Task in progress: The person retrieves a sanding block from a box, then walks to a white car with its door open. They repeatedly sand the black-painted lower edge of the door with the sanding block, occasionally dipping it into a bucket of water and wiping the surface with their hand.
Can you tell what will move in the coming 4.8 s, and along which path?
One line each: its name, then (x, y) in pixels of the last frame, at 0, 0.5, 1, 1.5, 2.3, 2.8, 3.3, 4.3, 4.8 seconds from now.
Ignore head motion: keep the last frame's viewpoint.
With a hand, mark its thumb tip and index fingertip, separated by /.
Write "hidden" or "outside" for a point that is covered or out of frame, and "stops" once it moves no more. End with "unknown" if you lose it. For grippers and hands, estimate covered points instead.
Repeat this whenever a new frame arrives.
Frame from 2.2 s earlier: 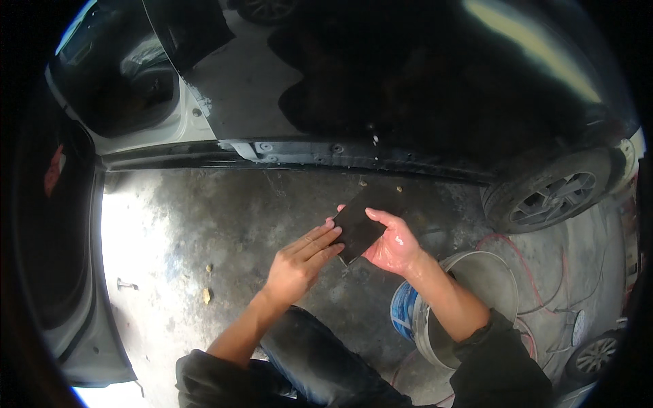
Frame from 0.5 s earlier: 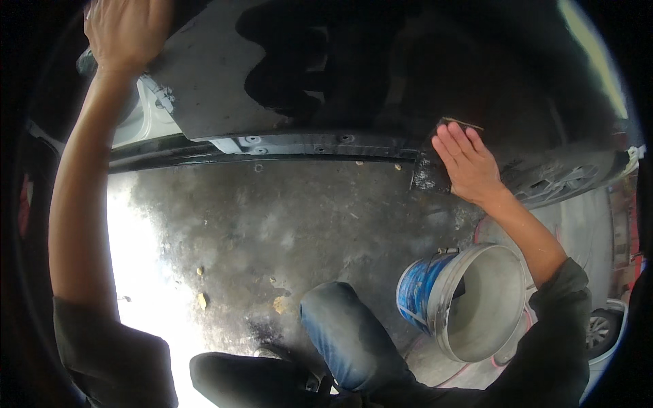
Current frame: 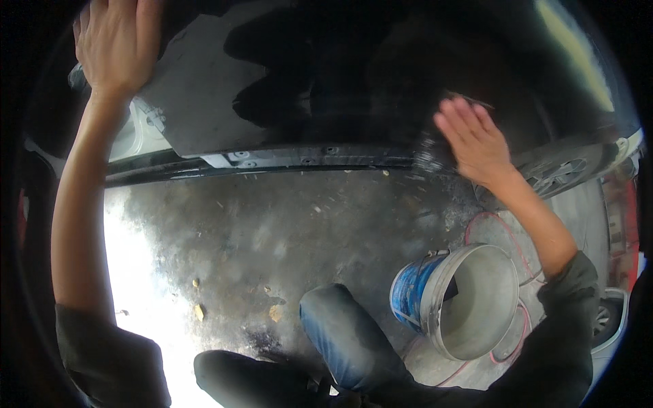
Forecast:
black sandpaper sanding block: (451, 133) (443, 116) (383, 94) (321, 61) (441, 65) (540, 127) (486, 134) (214, 124) (206, 129)
right hand: (439, 131)/(412, 107) (449, 114)/(412, 90) (413, 97)/(368, 65) (369, 63)/(301, 28) (431, 79)/(419, 24) (517, 115)/(553, 106) (486, 140)/(484, 111) (248, 123)/(197, 108) (230, 115)/(186, 108)

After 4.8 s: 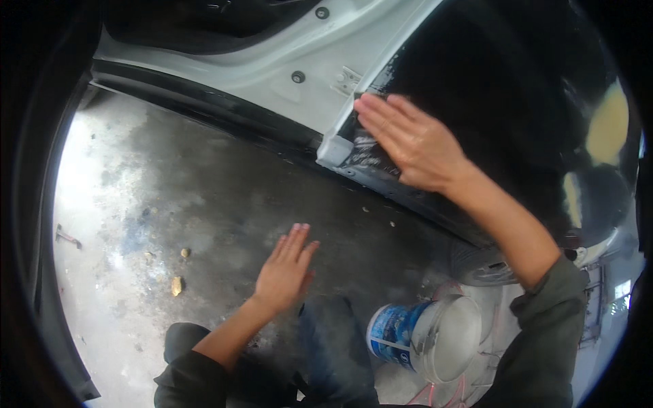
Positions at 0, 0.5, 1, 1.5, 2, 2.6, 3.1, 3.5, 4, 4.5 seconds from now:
black sandpaper sanding block: (377, 133) (406, 102) (418, 106) (390, 120) (409, 96) (379, 134) (382, 115) (394, 108) (379, 134) (381, 123)
left hand: (311, 273)/(313, 242) (273, 260)/(273, 228) (276, 258)/(276, 226) (280, 255)/(278, 223) (275, 254)/(272, 223) unknown
right hand: (404, 139)/(374, 106) (419, 129)/(388, 87) (432, 126)/(401, 85) (411, 128)/(380, 92) (434, 105)/(398, 69) (403, 143)/(371, 107) (408, 136)/(375, 97) (409, 135)/(385, 93) (394, 152)/(371, 111) (390, 148)/(372, 104)

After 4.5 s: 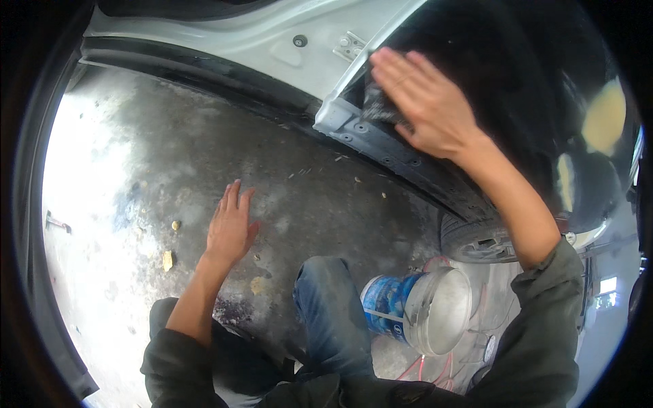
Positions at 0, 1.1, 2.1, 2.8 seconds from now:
black sandpaper sanding block: (390, 90) (395, 134) (482, 66) outside
left hand: (258, 222)/(254, 189) (259, 240)/(256, 202) (275, 241)/(269, 200) (262, 235)/(252, 199)
right hand: (397, 115)/(382, 71) (404, 142)/(382, 111) (485, 84)/(472, 35) unknown

